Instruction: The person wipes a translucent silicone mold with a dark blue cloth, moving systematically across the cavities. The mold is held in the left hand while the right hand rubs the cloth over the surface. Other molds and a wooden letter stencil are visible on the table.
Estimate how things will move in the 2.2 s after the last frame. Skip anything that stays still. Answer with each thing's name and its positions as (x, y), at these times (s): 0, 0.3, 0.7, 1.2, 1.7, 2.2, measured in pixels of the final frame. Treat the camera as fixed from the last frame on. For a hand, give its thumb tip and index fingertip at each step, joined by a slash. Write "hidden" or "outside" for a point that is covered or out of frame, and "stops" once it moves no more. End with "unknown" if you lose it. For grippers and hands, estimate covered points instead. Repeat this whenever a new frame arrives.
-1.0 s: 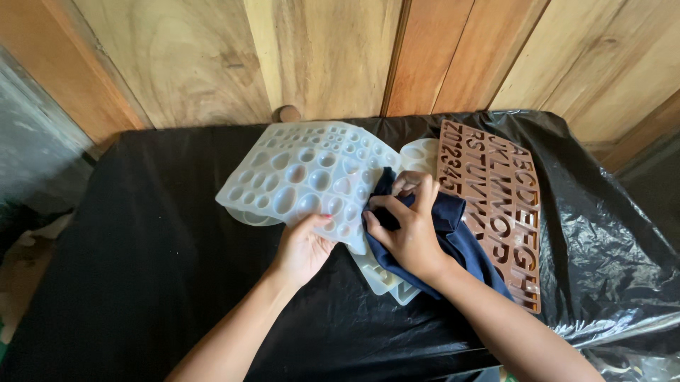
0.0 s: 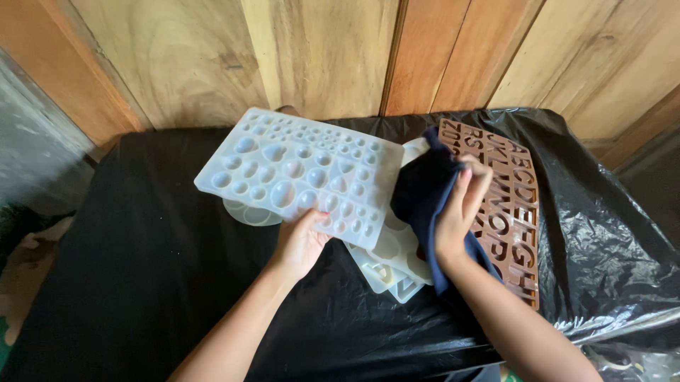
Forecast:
translucent silicone gem mold: (302, 176) (295, 177) (288, 160) (304, 174) (319, 191) (312, 191)
dark blue cloth: (433, 207) (418, 217) (418, 232) (414, 240) (425, 236) (427, 228)
left hand: (327, 216)/(325, 202) (322, 218)/(319, 200) (324, 226)/(316, 198) (320, 227)/(315, 204) (340, 244)/(340, 226) (360, 246)/(365, 222)
right hand: (470, 174)/(459, 176) (394, 193)/(381, 185) (386, 187)/(404, 159) (387, 201)/(413, 171) (398, 188)/(441, 147) (410, 189)/(440, 162)

